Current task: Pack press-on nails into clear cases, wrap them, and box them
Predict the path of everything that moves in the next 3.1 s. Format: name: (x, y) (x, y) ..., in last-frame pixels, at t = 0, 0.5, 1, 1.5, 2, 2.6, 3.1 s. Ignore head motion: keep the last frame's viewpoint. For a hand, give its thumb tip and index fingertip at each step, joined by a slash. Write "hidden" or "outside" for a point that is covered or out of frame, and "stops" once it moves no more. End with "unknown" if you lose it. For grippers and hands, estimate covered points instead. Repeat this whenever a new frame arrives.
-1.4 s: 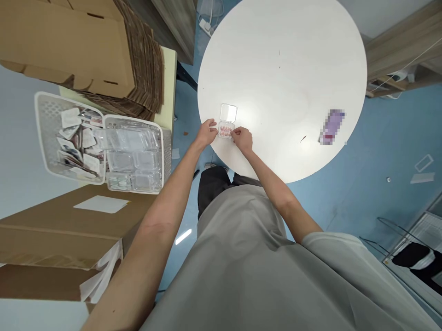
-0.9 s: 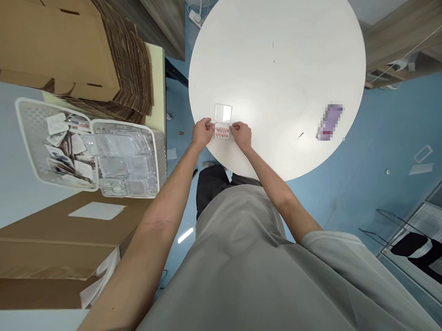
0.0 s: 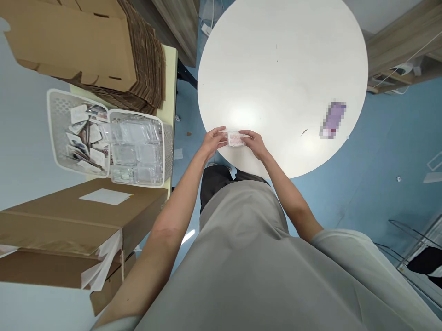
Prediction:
clear plastic case with pink press-on nails: (235, 139) (234, 137) (233, 140) (228, 115) stops
white foam wrapping sheet: hidden hidden hidden hidden hidden outside (13, 290)
left hand: (228, 132)/(227, 130) (233, 139)/(230, 145) (232, 142)/(228, 149) (204, 141)/(206, 150) (180, 168)/(190, 170) (26, 324)/(56, 274) outside/(51, 283)
right hand: (240, 138)/(238, 134) (236, 136)/(238, 141) (233, 145)/(239, 151) (228, 120)/(232, 127) (231, 116)/(235, 122) (85, 204)/(120, 176) (92, 261)/(88, 253)

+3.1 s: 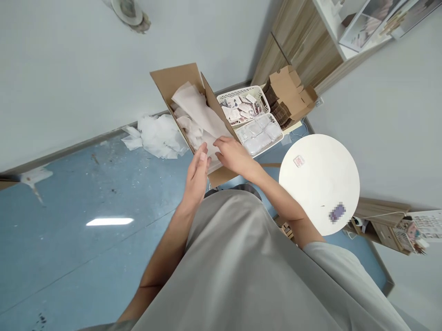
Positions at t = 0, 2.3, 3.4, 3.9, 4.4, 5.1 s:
white foam wrapping sheet: (204, 124) (365, 157) (312, 179) (314, 172) (317, 173) (312, 180)
left hand: (203, 152)/(209, 140) (261, 115)/(252, 96) (301, 182)/(297, 181) (304, 181)/(300, 182) (304, 182)/(301, 182) (292, 178)/(292, 178)
right hand: (218, 152)/(212, 147) (358, 164)/(356, 155) (304, 182)/(304, 180) (296, 181)/(297, 178) (300, 183)/(297, 180) (307, 199)/(304, 197)

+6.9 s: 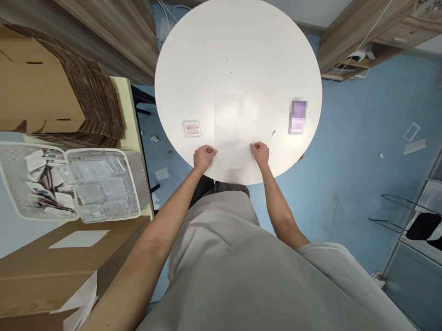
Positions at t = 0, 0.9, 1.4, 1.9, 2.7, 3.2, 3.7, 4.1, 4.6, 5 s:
clear plastic case with pink press-on nails: (192, 129) (195, 129) (229, 153) (229, 153) (228, 154) (228, 154) (228, 154) hidden hidden hidden
left hand: (216, 152)/(214, 152) (193, 140)/(190, 125) (223, 162)/(227, 146) (223, 162)/(227, 147) (222, 152)/(224, 153) (219, 155)/(219, 152) (217, 155)/(216, 152) (223, 149)/(220, 158) (222, 154)/(222, 156) (222, 154)/(222, 155)
right hand: (252, 144)/(253, 148) (253, 152)/(255, 154) (254, 159)/(253, 162) (253, 161)/(251, 163) (223, 159)/(223, 162) (234, 156)/(235, 154) unknown

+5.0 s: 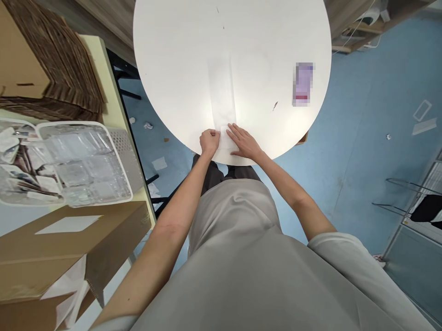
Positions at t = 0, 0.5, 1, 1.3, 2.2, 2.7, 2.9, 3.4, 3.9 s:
white foam wrapping sheet: (222, 105) (224, 104) (223, 106) (220, 105) (219, 98) (222, 105) (223, 118) (224, 109) (226, 110)
left hand: (218, 132)/(219, 134) (216, 131)/(214, 125) (215, 134)/(224, 126) (219, 138)/(223, 124) (221, 116)/(213, 109) (225, 136)/(227, 119) (224, 145)/(227, 128) (219, 122)/(217, 128) (227, 124)/(232, 109)
right hand: (228, 154)/(224, 129) (237, 143)/(224, 129) (233, 140)/(227, 126) (229, 129)/(229, 124) (228, 114)/(229, 109) (226, 134)/(225, 120) (228, 143)/(227, 130) (228, 117)/(232, 117) (228, 117)/(226, 109)

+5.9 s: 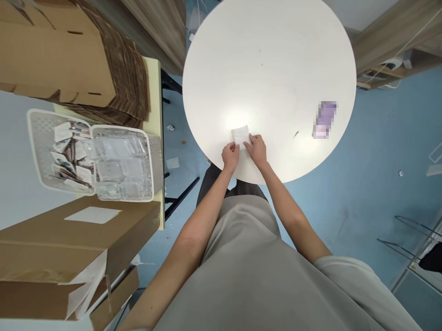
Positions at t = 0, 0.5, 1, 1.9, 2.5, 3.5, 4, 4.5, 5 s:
white foam wrapping sheet: (240, 137) (217, 105) (211, 91) stops
brown die-cut cardboard mailer box: (55, 57) (55, 57) (55, 57) (55, 57) hidden (49, 63) (50, 65) outside hidden
left hand: (237, 144)/(237, 141) (209, 112)/(208, 104) (206, 101)/(206, 94) (159, 128)/(166, 128) unknown
right hand: (245, 141)/(247, 134) (222, 112)/(223, 109) (218, 98)/(218, 100) (214, 138)/(214, 137) (190, 129)/(186, 128) (126, 118)/(123, 111) (132, 124)/(123, 111) unknown

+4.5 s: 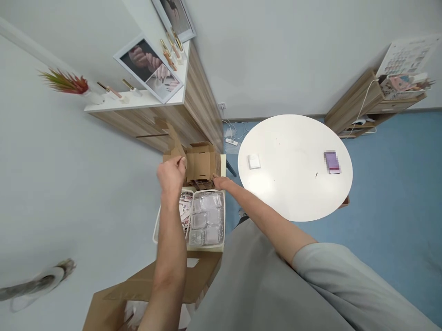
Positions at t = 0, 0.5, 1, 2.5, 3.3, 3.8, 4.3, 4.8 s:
brown die-cut cardboard mailer box: (173, 144) (242, 108) (302, 158) (284, 179) stops
left hand: (184, 159)/(185, 162) (254, 146)/(253, 146) (285, 172)/(288, 173) (270, 199)/(276, 197) (269, 194)/(267, 180) (271, 194)/(274, 183) (271, 193)/(267, 179) (277, 190)/(271, 184)

